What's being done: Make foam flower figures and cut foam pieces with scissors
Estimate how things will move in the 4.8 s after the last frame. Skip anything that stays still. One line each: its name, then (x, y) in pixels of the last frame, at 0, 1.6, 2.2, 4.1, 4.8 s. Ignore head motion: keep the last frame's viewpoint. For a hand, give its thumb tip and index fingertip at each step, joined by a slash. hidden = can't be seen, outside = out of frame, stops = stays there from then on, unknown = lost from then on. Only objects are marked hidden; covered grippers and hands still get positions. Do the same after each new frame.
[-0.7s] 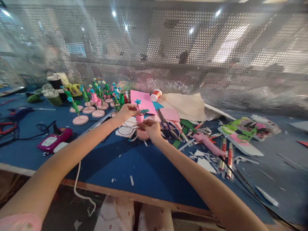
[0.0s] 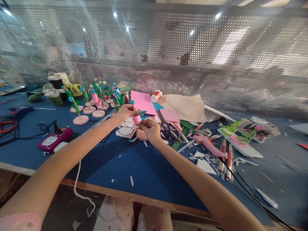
pink foam flower with teal top: (136, 117) (143, 110) (143, 111) (141, 111) (140, 110)
pink hot glue gun: (208, 144) (208, 144) (208, 144) (186, 125) (167, 126)
left hand: (142, 113)/(139, 111) (148, 119)/(147, 113) (147, 122)/(146, 111) (144, 122)/(140, 117) (142, 120)/(137, 115)

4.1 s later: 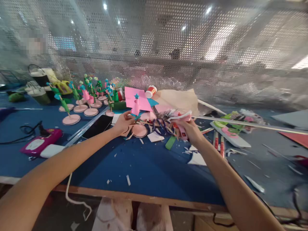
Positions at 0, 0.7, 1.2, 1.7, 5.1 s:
pink foam flower with teal top: (136, 108) (134, 107) (135, 107) (135, 107) (140, 118)
pink hot glue gun: (181, 119) (162, 122) (162, 122) (161, 122) hidden
left hand: (139, 119)/(135, 114) (136, 117)/(132, 112) (137, 118)/(132, 113) (138, 118)/(133, 114) (141, 129)/(141, 121)
right hand: (172, 121)/(171, 128) (155, 129)/(161, 133) (157, 128)/(159, 131) (156, 129)/(163, 130) (182, 124)/(189, 117)

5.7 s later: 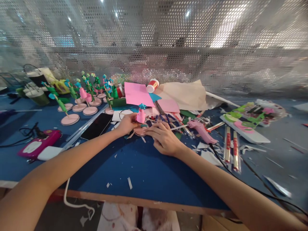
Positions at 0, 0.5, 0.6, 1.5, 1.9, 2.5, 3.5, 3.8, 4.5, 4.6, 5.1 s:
right hand: (155, 139)/(142, 135) (156, 139)/(143, 134) (156, 139)/(143, 134) (156, 138)/(143, 134) (156, 137)/(144, 134) (156, 137)/(144, 133) (159, 134)/(149, 133) (160, 133)/(150, 133) (162, 128)/(155, 128) stops

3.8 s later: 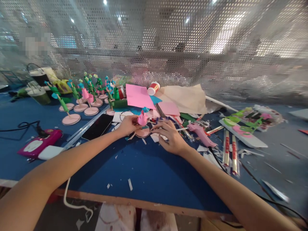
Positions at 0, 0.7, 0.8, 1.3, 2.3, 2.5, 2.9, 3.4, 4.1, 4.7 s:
right hand: (161, 136)/(151, 135) (162, 130)/(156, 130) (162, 130)/(156, 130) (162, 130)/(156, 131) (162, 128)/(157, 128) (162, 129)/(154, 126) stops

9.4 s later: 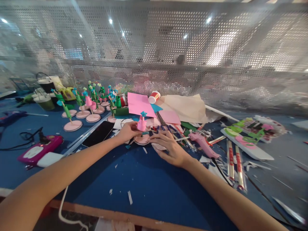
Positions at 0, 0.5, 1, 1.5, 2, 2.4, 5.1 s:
pink foam flower with teal top: (142, 124) (141, 123) (139, 119) (139, 119) (137, 110) (130, 99) (122, 132)
bright pink foam sheet: (141, 105) (141, 105) (141, 105) (141, 105) (141, 105) (141, 105) (145, 98)
left hand: (144, 135)/(143, 128) (146, 134)/(143, 126) (144, 131)/(140, 122) (144, 130)/(139, 123) (144, 122)/(138, 115) (139, 109)/(134, 105) (128, 105)/(133, 96)
right hand: (157, 148)/(147, 143) (155, 149)/(147, 145) (154, 149)/(148, 144) (154, 148)/(148, 143) (147, 148)/(148, 138) (145, 144)/(144, 142) (147, 140)/(146, 118)

